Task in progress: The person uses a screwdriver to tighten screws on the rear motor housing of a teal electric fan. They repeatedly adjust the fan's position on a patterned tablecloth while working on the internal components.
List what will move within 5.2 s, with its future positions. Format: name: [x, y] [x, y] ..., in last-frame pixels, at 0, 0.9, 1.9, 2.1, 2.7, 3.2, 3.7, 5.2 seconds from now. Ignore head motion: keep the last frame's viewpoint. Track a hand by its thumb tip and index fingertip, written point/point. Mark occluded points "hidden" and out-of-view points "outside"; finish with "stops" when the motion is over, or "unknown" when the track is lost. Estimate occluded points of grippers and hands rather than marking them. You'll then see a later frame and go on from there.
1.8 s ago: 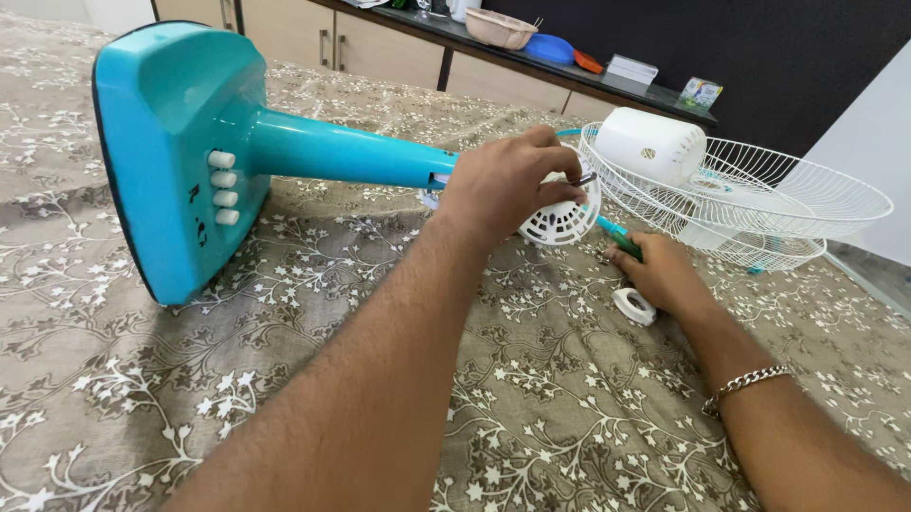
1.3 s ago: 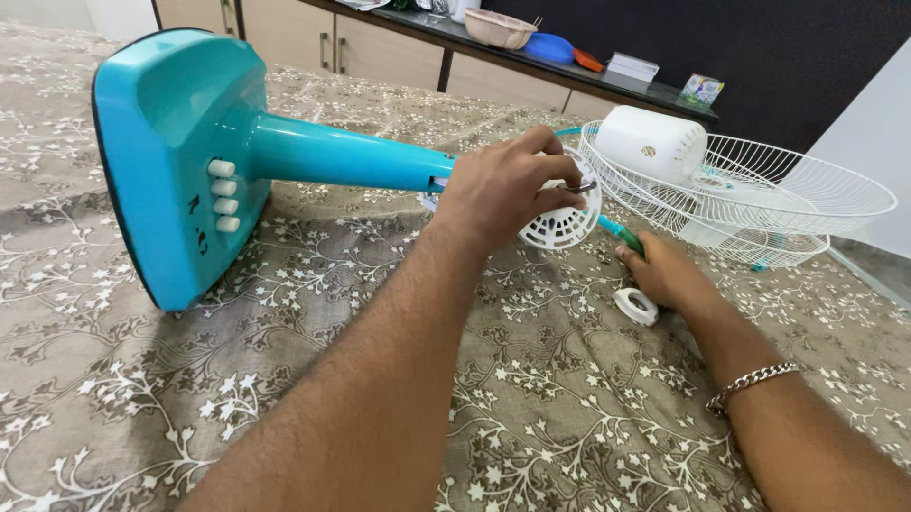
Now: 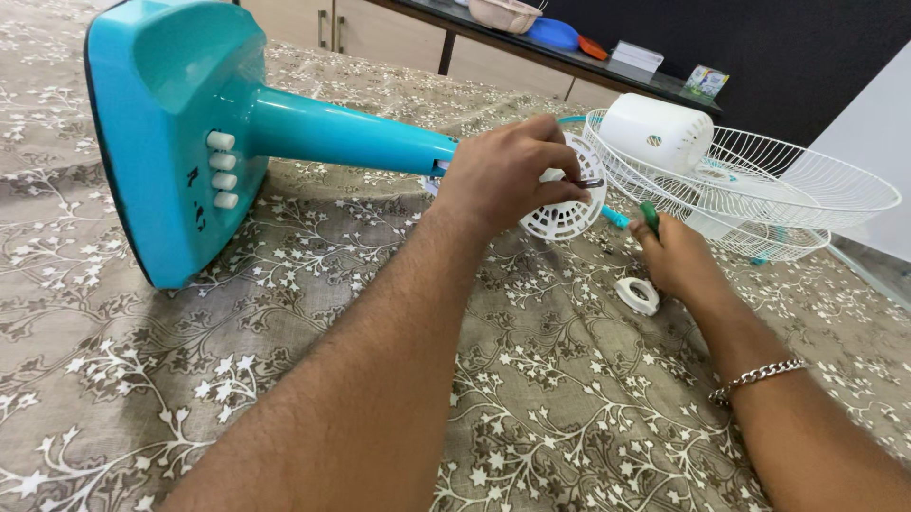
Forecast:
green screwdriver: [651, 219] [603, 150] [594, 144] [600, 140] [591, 139] [589, 145] [587, 140] [643, 150]
left hand: [588, 199]/[573, 176] [577, 204]/[553, 177] [581, 196]/[541, 171] [582, 197]/[541, 171] [583, 199]/[540, 175] [578, 201]/[539, 175] [580, 197]/[537, 172] [586, 197]/[545, 128]
right hand: [631, 223]/[641, 241] [585, 165]/[571, 165] [572, 159]/[567, 158] [572, 155]/[571, 158] [573, 161]/[572, 162] [567, 167]/[570, 161] [570, 159]/[570, 158] [621, 149]/[632, 139]

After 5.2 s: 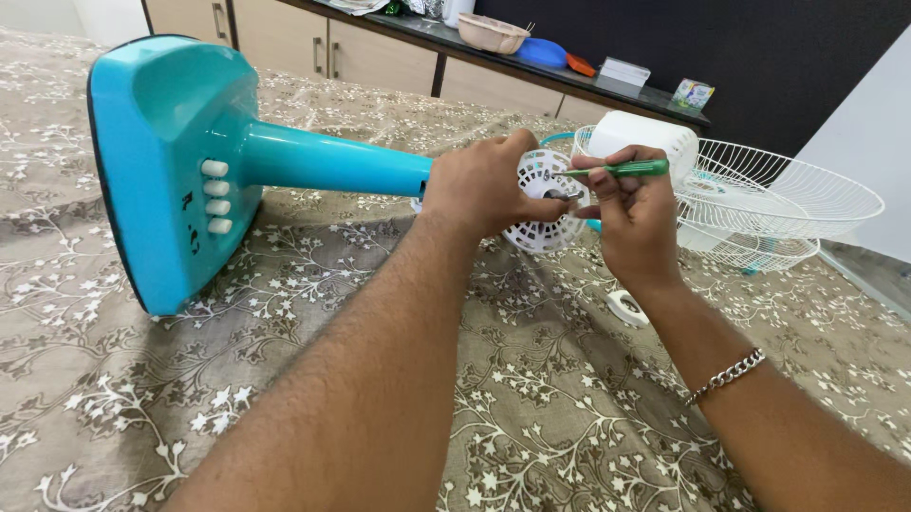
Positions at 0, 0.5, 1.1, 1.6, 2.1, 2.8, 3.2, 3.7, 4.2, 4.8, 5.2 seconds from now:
green screwdriver: [621, 169] [610, 174] [607, 166] [588, 163] [584, 157] [587, 168] [584, 158] [589, 160] [585, 162] [595, 161] [592, 161]
right hand: [600, 169]/[610, 160] [587, 175]/[600, 166] [579, 171]/[592, 159] [607, 156]/[591, 113] [597, 155]/[603, 100] [567, 172]/[574, 143] [576, 161]/[582, 124] [596, 159]/[602, 120] [588, 171]/[599, 128] [601, 169]/[616, 120] [584, 170]/[598, 121]

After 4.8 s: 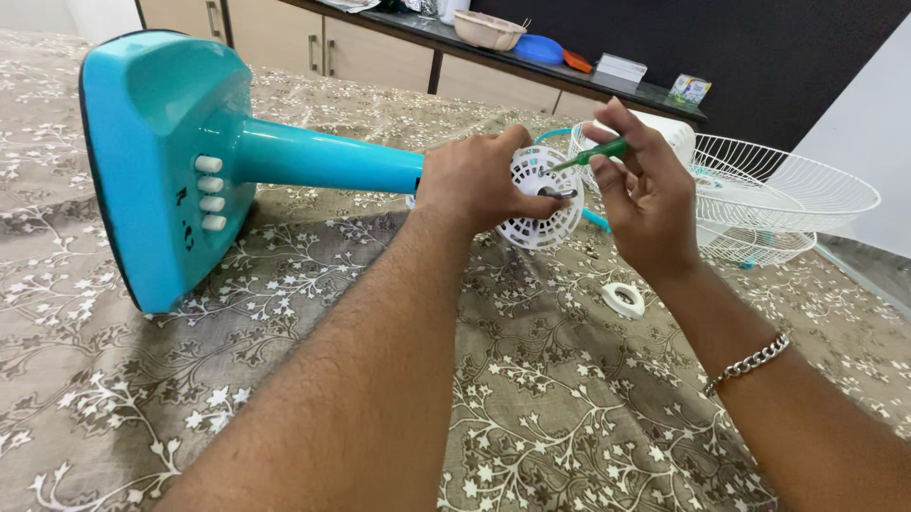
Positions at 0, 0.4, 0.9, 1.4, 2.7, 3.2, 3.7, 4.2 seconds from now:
green screwdriver: [592, 154] [590, 154] [610, 148] [642, 235] [592, 236] [624, 216] [589, 230] [631, 202]
right hand: [598, 162]/[613, 112] [582, 163]/[596, 114] [622, 130]/[627, 123] [617, 234]/[623, 240] [583, 252]/[595, 259] [598, 237]/[605, 246] [572, 243]/[585, 256] [602, 202]/[594, 195]

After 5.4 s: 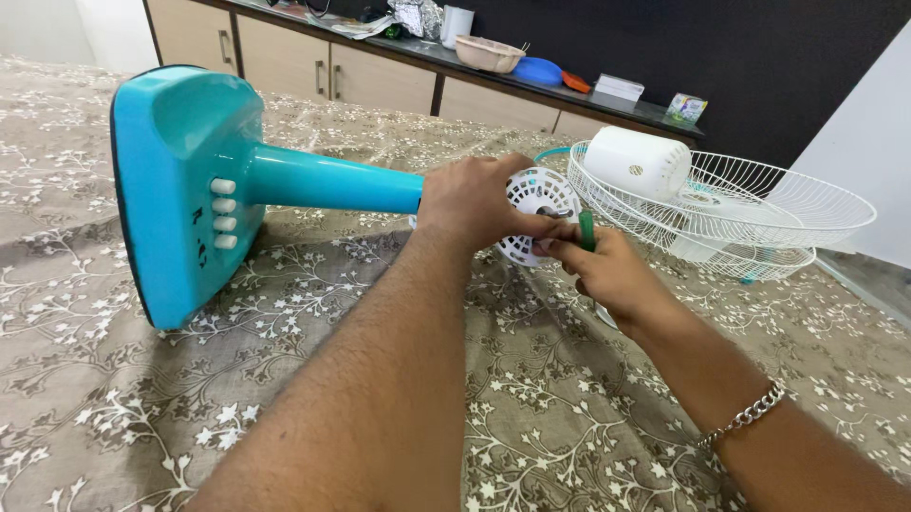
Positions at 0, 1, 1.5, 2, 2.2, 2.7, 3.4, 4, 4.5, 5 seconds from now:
green screwdriver: [587, 233] [586, 239] [578, 239] [576, 239] [610, 233] [600, 242] [605, 229] [604, 229] [585, 235] [565, 242]
right hand: [551, 247]/[539, 253] [553, 238]/[545, 242] [545, 243]/[539, 246] [541, 245]/[541, 244] [581, 223]/[570, 240] [578, 246]/[582, 239] [583, 232]/[595, 223] [575, 233]/[592, 223] [568, 238]/[583, 203] [557, 254]/[554, 229]

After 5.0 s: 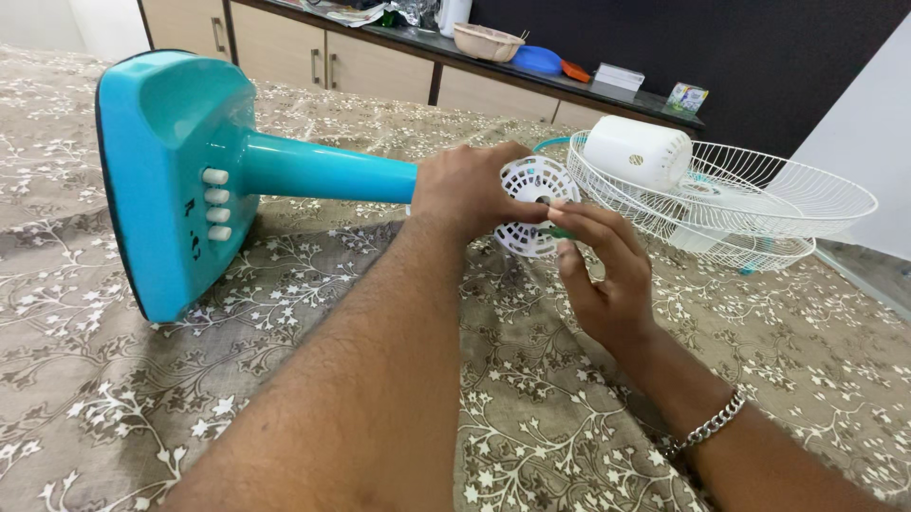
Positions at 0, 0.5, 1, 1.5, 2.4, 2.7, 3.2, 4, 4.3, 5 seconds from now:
green screwdriver: [562, 232] [569, 230] [568, 231] [571, 230] [577, 229] [584, 221] [575, 227] [555, 229] [565, 226] [566, 228]
right hand: [555, 244]/[552, 219] [552, 250]/[554, 230] [557, 245]/[562, 226] [543, 246]/[551, 222] [565, 236]/[574, 204] [568, 228]/[577, 203] [556, 236]/[564, 206] [544, 241]/[551, 214] [554, 237]/[565, 207] [549, 239]/[565, 224]

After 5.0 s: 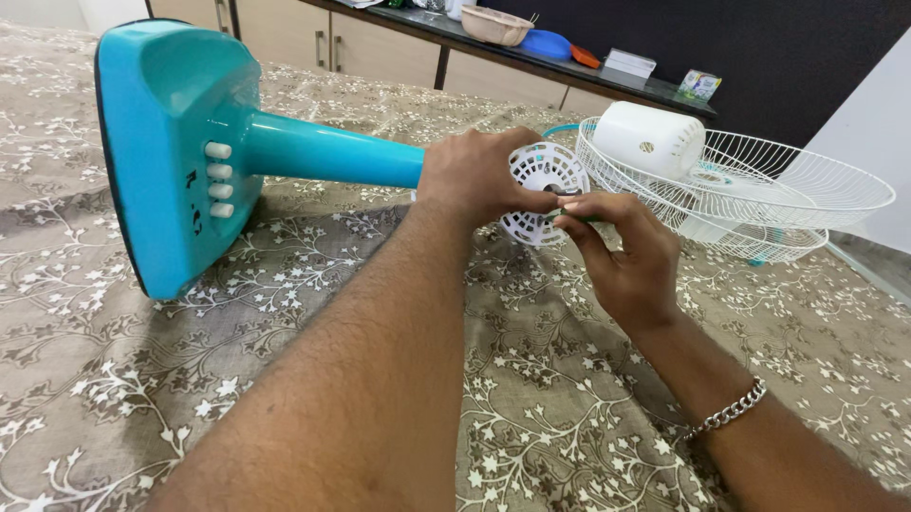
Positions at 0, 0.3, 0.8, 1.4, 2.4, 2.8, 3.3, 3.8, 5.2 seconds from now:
green screwdriver: [575, 215] [577, 215] [564, 221] [669, 209] [608, 225] [602, 219] [636, 184] [615, 202] [590, 167]
left hand: [561, 210]/[533, 141] [561, 208]/[533, 141] [560, 210]/[532, 144] [565, 214]/[532, 141] [566, 219]/[534, 141] [567, 221]/[535, 143] [566, 219]/[533, 142] [559, 217]/[534, 140] [511, 232]/[485, 138]
right hand: [557, 226]/[574, 210] [565, 229]/[573, 206] [558, 231]/[561, 224] [703, 161]/[689, 159] [593, 246]/[601, 251] [584, 234]/[600, 247] [609, 187]/[603, 193] [552, 231]/[559, 181] [540, 165]/[545, 155]

